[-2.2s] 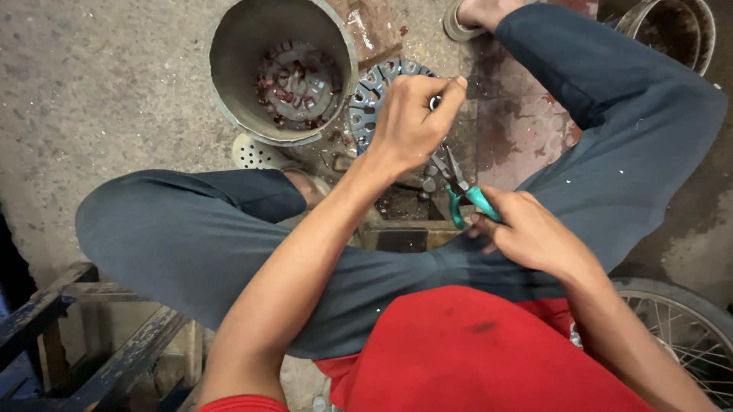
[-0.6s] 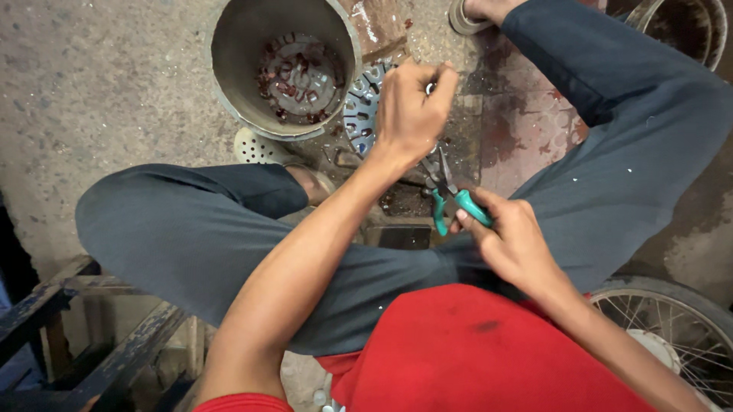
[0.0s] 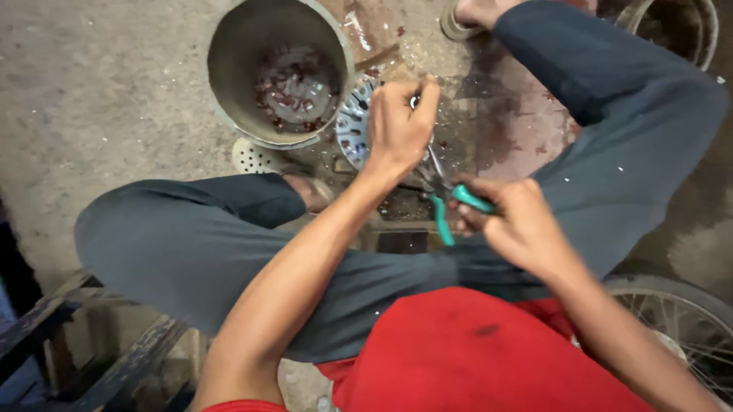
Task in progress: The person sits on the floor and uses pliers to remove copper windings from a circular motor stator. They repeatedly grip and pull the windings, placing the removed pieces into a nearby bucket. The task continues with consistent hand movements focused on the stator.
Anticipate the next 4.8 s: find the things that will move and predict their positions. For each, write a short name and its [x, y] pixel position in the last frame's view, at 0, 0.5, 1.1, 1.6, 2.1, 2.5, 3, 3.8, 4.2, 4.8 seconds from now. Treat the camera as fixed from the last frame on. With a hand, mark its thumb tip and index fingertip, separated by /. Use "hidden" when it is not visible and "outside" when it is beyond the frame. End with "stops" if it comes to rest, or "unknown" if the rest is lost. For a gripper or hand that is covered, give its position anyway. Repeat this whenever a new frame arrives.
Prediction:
round slotted metal motor stator with shaft: [378, 124] [383, 109] [402, 107] [381, 101] [405, 93] [385, 107] [392, 102] [412, 107] [403, 117] [413, 138]
teal-handled needle-nose pliers: [444, 192] [436, 191] [443, 201] [451, 177] [467, 159] [450, 118] [458, 141] [523, 189] [535, 114] [415, 32]
small copper winding piece: hidden hidden hidden hidden [436, 105] [397, 107] [414, 122] [526, 125] [548, 48] hidden
small copper winding piece: hidden hidden hidden hidden hidden hidden hidden [457, 109] [449, 130] [433, 141]
left hand: [430, 75]/[418, 107] [437, 72]/[421, 106] [448, 76]/[425, 115] [442, 54]/[428, 87] [437, 65]/[425, 98] [375, 22]/[373, 61] [422, 60]/[418, 89] [440, 71]/[421, 114] [450, 98]/[447, 103] [473, 153]/[466, 147]
right hand: [464, 207]/[452, 180] [441, 229]/[427, 188] [441, 226]/[417, 200] [455, 195]/[450, 162] [460, 183]/[473, 170] [467, 134]/[476, 112] [474, 162]/[475, 142] [503, 200]/[488, 206] [515, 167]/[497, 123] [455, 67]/outside

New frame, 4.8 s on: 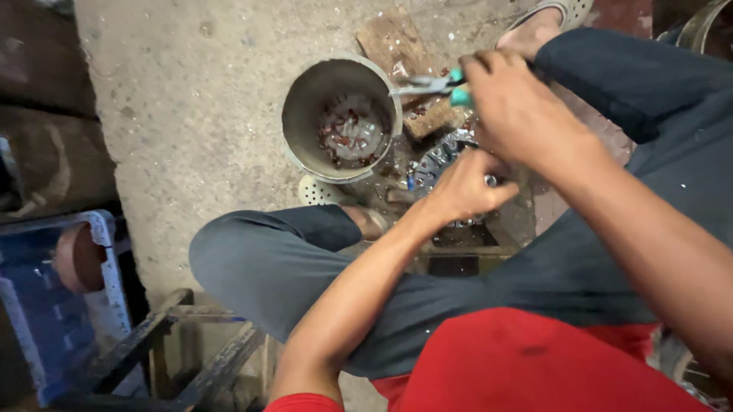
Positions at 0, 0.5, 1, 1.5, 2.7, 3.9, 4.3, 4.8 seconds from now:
round slotted metal motor stator with shaft: [454, 174] [433, 163] [442, 167] [425, 164] [432, 144] [555, 178] [516, 180] [480, 175]
teal-handled needle-nose pliers: [448, 86] [549, 195] [521, 214] [563, 201] [577, 169] [584, 138] [545, 123] [578, 253]
small copper winding piece: [470, 178] [457, 187] [456, 195] [504, 165] hidden hidden hidden hidden
left hand: [513, 186]/[507, 180] [459, 117]/[436, 157] [482, 131]/[452, 167] [462, 121]/[436, 155] [368, 106]/[372, 136] [550, 138]/[545, 148] [579, 176]/[548, 191] [551, 168]/[525, 176]
right hand: [486, 112]/[463, 54] [556, 220]/[540, 220] [524, 235]/[519, 247] [574, 229]/[561, 241] [535, 178]/[564, 165] [561, 166]/[535, 149] [531, 169]/[510, 167] [576, 291]/[535, 269]

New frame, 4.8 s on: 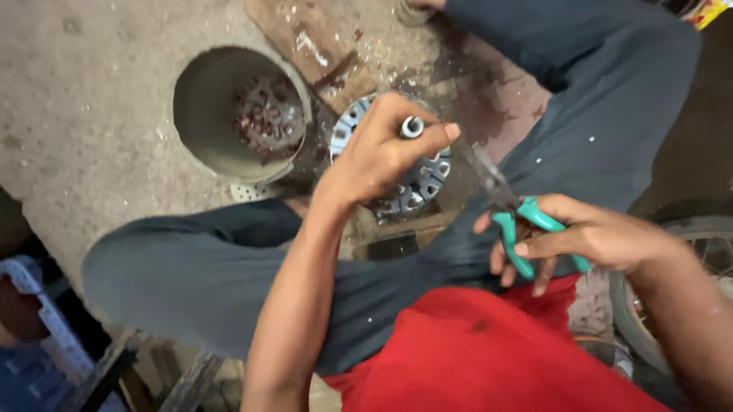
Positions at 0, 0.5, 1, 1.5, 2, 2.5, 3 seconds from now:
round slotted metal motor stator with shaft: [391, 153] [392, 172] [395, 171] [377, 155] [373, 156] [378, 158] [380, 148]
teal-handled needle-nose pliers: [512, 208] [500, 214] [503, 205] [527, 167] [496, 193] [489, 185] [513, 177]
left hand: [456, 132]/[438, 144] [465, 155]/[450, 153] [471, 168]/[458, 151] [435, 142]/[426, 129] [441, 161]/[434, 144] [448, 169]/[440, 156] [430, 161]/[426, 140]
right hand: [513, 249]/[476, 232] [530, 249]/[502, 247] [520, 235]/[527, 243] [535, 198]/[521, 191] [500, 221]/[508, 224] [506, 207]/[545, 203] [520, 208]/[525, 211]

